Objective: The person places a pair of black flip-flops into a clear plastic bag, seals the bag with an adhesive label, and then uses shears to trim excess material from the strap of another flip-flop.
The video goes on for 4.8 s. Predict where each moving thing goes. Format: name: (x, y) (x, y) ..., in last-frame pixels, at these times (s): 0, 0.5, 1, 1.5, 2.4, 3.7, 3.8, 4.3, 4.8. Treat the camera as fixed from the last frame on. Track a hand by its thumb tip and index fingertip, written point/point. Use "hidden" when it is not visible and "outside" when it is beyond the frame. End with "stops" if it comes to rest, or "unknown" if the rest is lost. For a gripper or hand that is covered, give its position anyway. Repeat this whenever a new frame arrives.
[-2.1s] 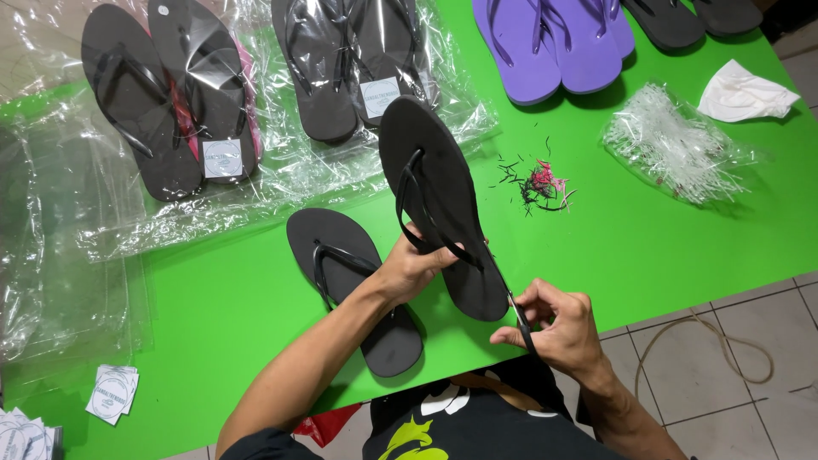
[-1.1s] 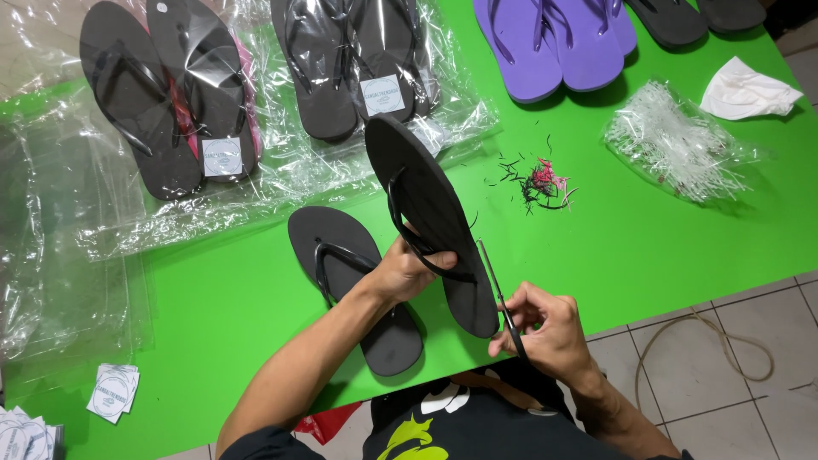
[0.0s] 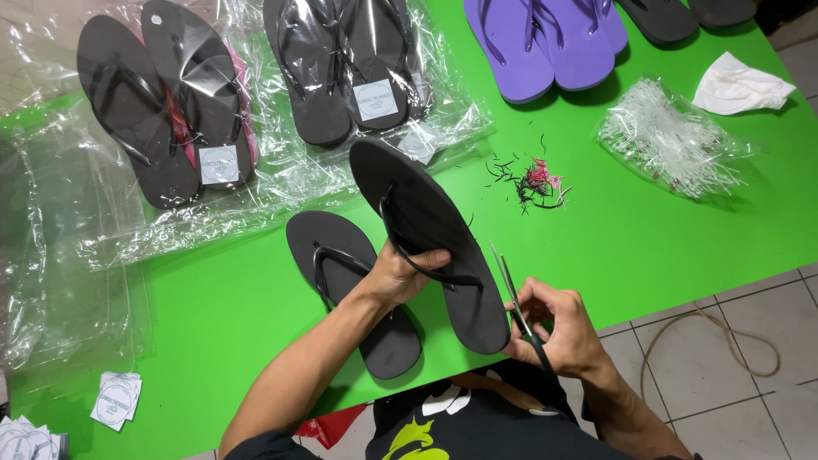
black flip-flop: (433, 240) (435, 254) (437, 251) (438, 234) (433, 243) (439, 246) (440, 246) (450, 237) (481, 260)
black-handled scissors: (520, 313) (509, 304) (508, 305) (512, 298) (492, 300) (487, 294) (488, 290) (525, 261) (541, 277)
left hand: (450, 258)/(450, 222) (447, 264)/(450, 231) (453, 264)/(454, 227) (448, 250)/(455, 212) (437, 237)/(439, 207) (442, 243)/(446, 212) (442, 244)/(446, 212) (447, 239)/(454, 211) (436, 231)/(446, 187)
right hand: (492, 347)/(511, 317) (494, 325)/(516, 309) (489, 327)/(511, 308) (496, 324)/(510, 305) (483, 314)/(497, 301) (469, 306)/(492, 291) (469, 302)/(493, 289) (496, 293)/(499, 272) (529, 303)/(528, 292)

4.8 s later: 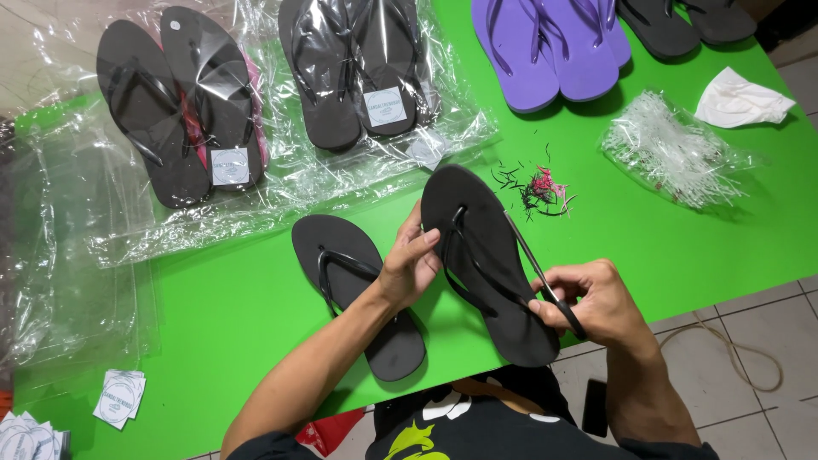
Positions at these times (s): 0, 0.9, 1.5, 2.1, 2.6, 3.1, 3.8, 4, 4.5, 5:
black flip-flop: (486, 263) (485, 292) (488, 292) (491, 293) (493, 295) (495, 297) (494, 299) stops
black-handled scissors: (544, 281) (529, 306) (533, 304) (542, 297) (541, 298) (538, 289) (543, 296) stops
left hand: (442, 234)/(452, 191) (462, 258)/(458, 237) (461, 259)/(458, 248) (467, 264)/(465, 241) (468, 267)/(467, 244) (476, 269)/(472, 245) (475, 270)/(474, 247) (477, 270)/(475, 250) (482, 278)/(480, 258) (482, 280)/(480, 261)
right hand: (533, 307)/(532, 296) (519, 334)/(532, 310) (531, 332)/(538, 311) (535, 325)/(547, 302) (528, 321)/(542, 298) (528, 313)/(544, 297) (532, 318)/(547, 303) (534, 323)/(549, 302) (533, 318)/(549, 303) (541, 319)/(553, 300)

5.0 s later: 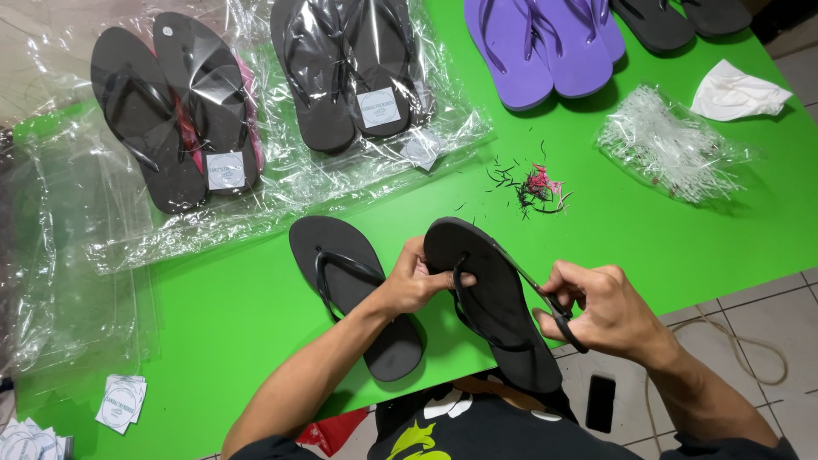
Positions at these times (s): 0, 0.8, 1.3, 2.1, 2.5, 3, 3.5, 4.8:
black flip-flop: (492, 303) (489, 308) (488, 311) (488, 316) (488, 316) (489, 316) (477, 303) (464, 316)
left hand: (476, 279)/(475, 261) (478, 282)/(475, 268) (482, 286)/(479, 270) (485, 289)/(484, 271) (488, 291)/(487, 271) (489, 290)/(493, 253) (472, 277)/(484, 229) (478, 254)/(480, 242)
right hand: (537, 318)/(549, 298) (538, 325)/(550, 304) (537, 320)/(553, 307) (534, 318)/(550, 305) (537, 326)/(551, 302) (539, 309)/(550, 297) (510, 320)/(516, 305) (517, 320)/(528, 300)

